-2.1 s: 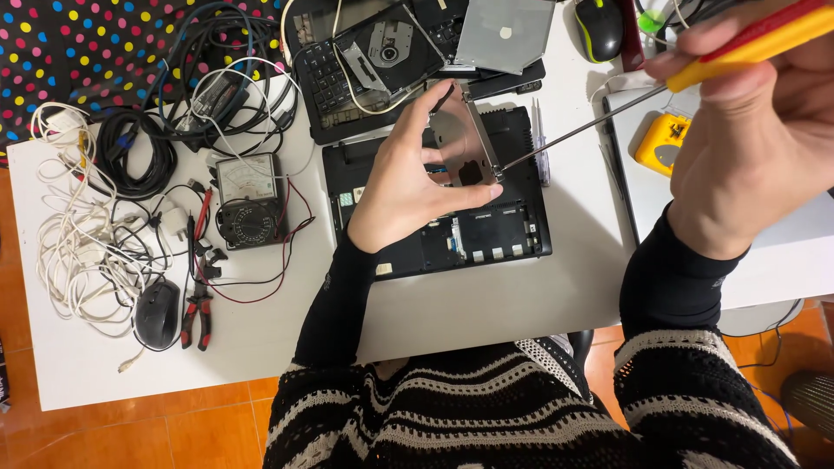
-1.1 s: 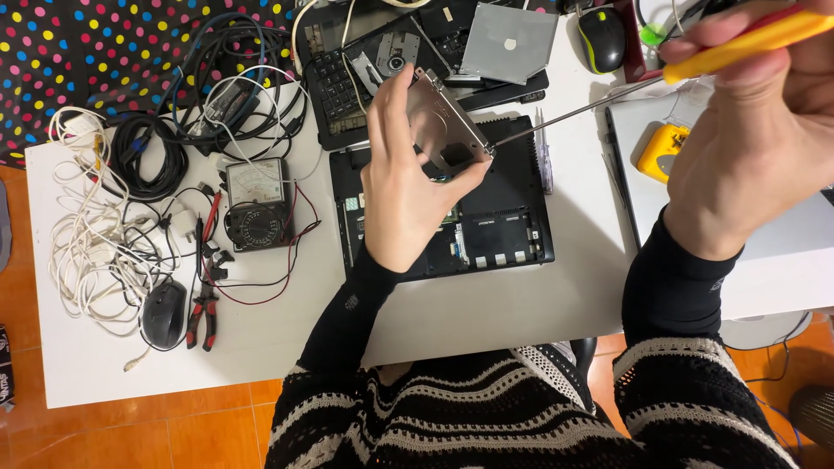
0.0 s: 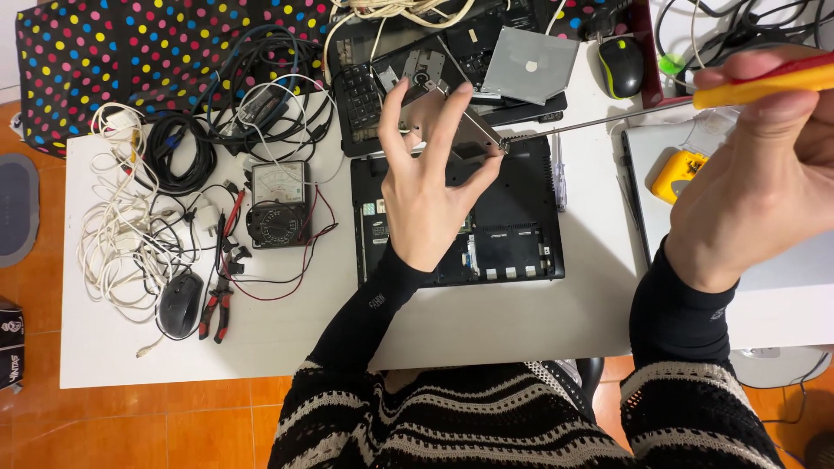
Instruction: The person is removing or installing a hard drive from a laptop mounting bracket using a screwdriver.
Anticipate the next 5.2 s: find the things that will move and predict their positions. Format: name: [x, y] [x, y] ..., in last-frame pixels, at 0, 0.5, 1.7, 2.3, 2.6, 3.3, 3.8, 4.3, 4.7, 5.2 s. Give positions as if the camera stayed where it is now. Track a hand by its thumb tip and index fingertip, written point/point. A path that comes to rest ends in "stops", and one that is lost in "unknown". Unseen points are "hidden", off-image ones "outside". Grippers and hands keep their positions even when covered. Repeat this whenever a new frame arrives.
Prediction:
hard drive in metal bracket: [461, 125] [454, 118] [492, 139] [514, 120] [510, 137] [498, 142] [494, 151] [506, 151] [506, 161] [520, 173]
yellow and red screwdriver: [706, 98] [771, 88] [517, 132] [548, 120] [537, 131] [528, 143] [522, 144] [545, 149] [554, 143] [579, 126]
left hand: [493, 150]/[459, 93] [490, 141]/[448, 87] [434, 99]/[505, 120] [531, 207]/[437, 72] [535, 194]/[474, 96] [542, 181]/[472, 122] [533, 176]/[465, 128] [545, 191]/[475, 132] [548, 201]/[490, 137] [549, 214]/[495, 121]
right hand: [764, 97]/[782, 47] [779, 90]/[780, 47] [486, 198]/[479, 100] [500, 177]/[511, 91] [492, 189]/[506, 100] [481, 199]/[493, 110] [477, 200]/[493, 109] [504, 207]/[502, 106] [505, 206]/[507, 109] [516, 197]/[514, 99]

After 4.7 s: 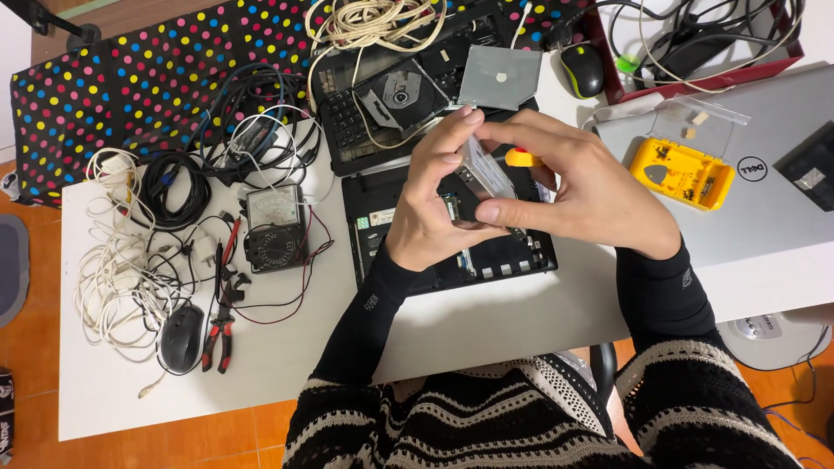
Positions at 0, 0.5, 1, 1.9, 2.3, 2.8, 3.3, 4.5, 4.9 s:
hard drive in metal bracket: [480, 177] [493, 188] [497, 187] [474, 206] [460, 220] [439, 232] [446, 239] [454, 244] [454, 244]
yellow and red screwdriver: [520, 158] [539, 140] [529, 127] [617, 99] [733, 125] [726, 190] [723, 227] [704, 215] [686, 224]
left hand: [525, 211]/[460, 157] [527, 224]/[464, 142] [518, 241]/[478, 131] [494, 248]/[460, 155] [481, 258]/[442, 171] [465, 263]/[419, 195] [471, 270]/[429, 203] [475, 276]/[437, 209] [477, 275]/[438, 211]
right hand: [482, 219]/[475, 131] [491, 209]/[478, 122] [490, 193]/[486, 134] [581, 130]/[596, 85] [734, 119]/[769, 79] outside [711, 227]/[712, 218] [694, 219]/[704, 213] [686, 225]/[686, 219]

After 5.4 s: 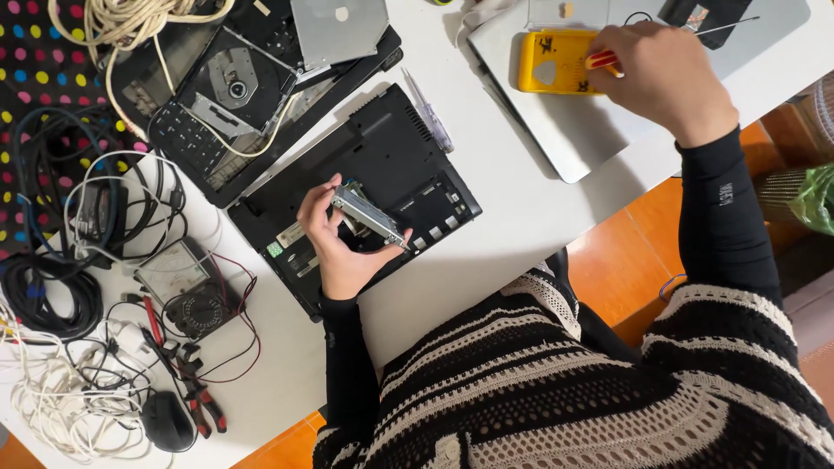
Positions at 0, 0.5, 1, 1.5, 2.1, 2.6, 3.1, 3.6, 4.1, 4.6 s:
hard drive in metal bracket: [369, 216] [365, 212] [357, 213] [349, 215] [377, 214] [383, 207] stops
yellow and red screwdriver: [607, 60] [496, 143] [499, 153] [492, 146] [463, 161] [416, 182] [420, 186] [419, 188] [420, 182] [419, 177]
left hand: [409, 232]/[329, 190] [405, 227]/[321, 185] [399, 224]/[312, 186] [392, 223]/[301, 191] [411, 234]/[335, 192] [407, 229]/[347, 185] [402, 219]/[348, 185] [408, 224]/[347, 183] [408, 222]/[348, 180] [403, 219]/[351, 182]
right hand: [595, 71]/[605, 55] [494, 145]/[486, 133] [494, 156]/[480, 141] [491, 151]/[481, 142] [433, 165]/[424, 152] [385, 183]/[378, 177] [392, 185]/[376, 176] [386, 182]/[378, 174] stops

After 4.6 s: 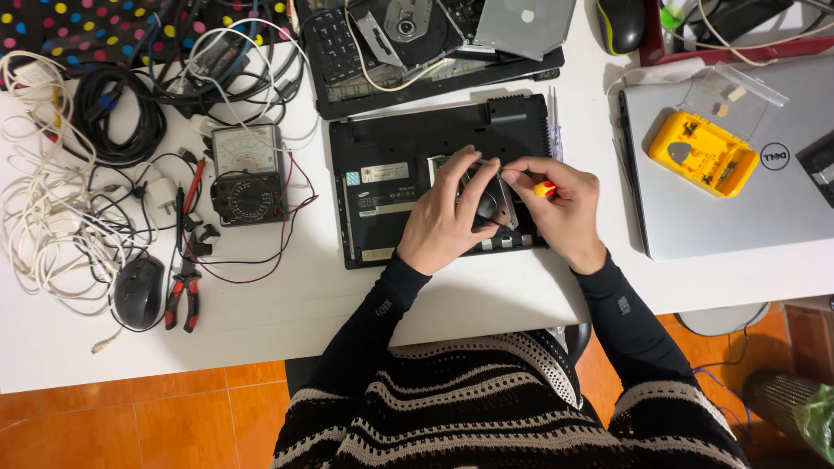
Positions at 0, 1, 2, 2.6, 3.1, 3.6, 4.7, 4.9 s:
hard drive in metal bracket: [499, 195] [488, 184] [489, 210] [491, 205] [486, 204] stops
yellow and red screwdriver: [545, 189] [521, 127] [631, 67] [605, 74] [578, 101] [564, 117] [553, 128] [554, 115]
left hand: [497, 220]/[491, 160] [501, 227]/[463, 139] [498, 256]/[475, 160] [498, 256]/[475, 158] [495, 244]/[468, 153] stops
right hand: [511, 177]/[513, 166] [487, 144]/[484, 143] [651, 75]/[721, 9] [605, 78]/[668, 7] [560, 115]/[615, 48] [577, 107]/[575, 55] [549, 124]/[546, 68] [539, 127]/[537, 89]

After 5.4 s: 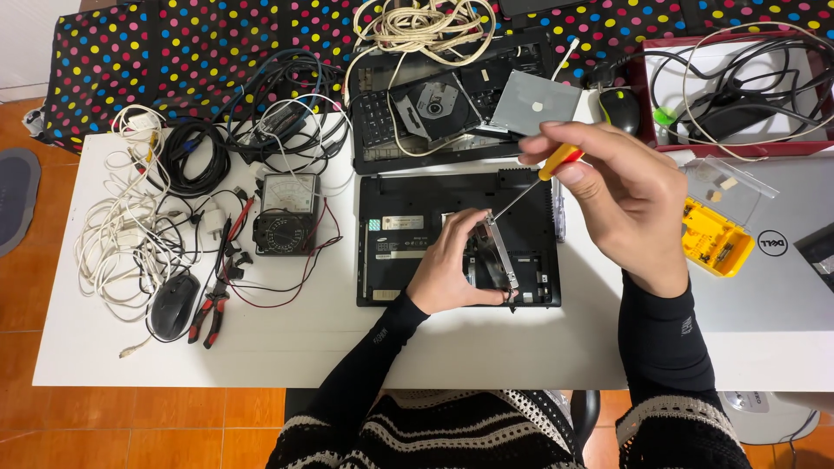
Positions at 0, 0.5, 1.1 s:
yellow and red screwdriver: [550, 169] [555, 173] [569, 170]
right hand: [555, 168]/[549, 133] [562, 161]/[569, 138] [587, 167]/[596, 145]

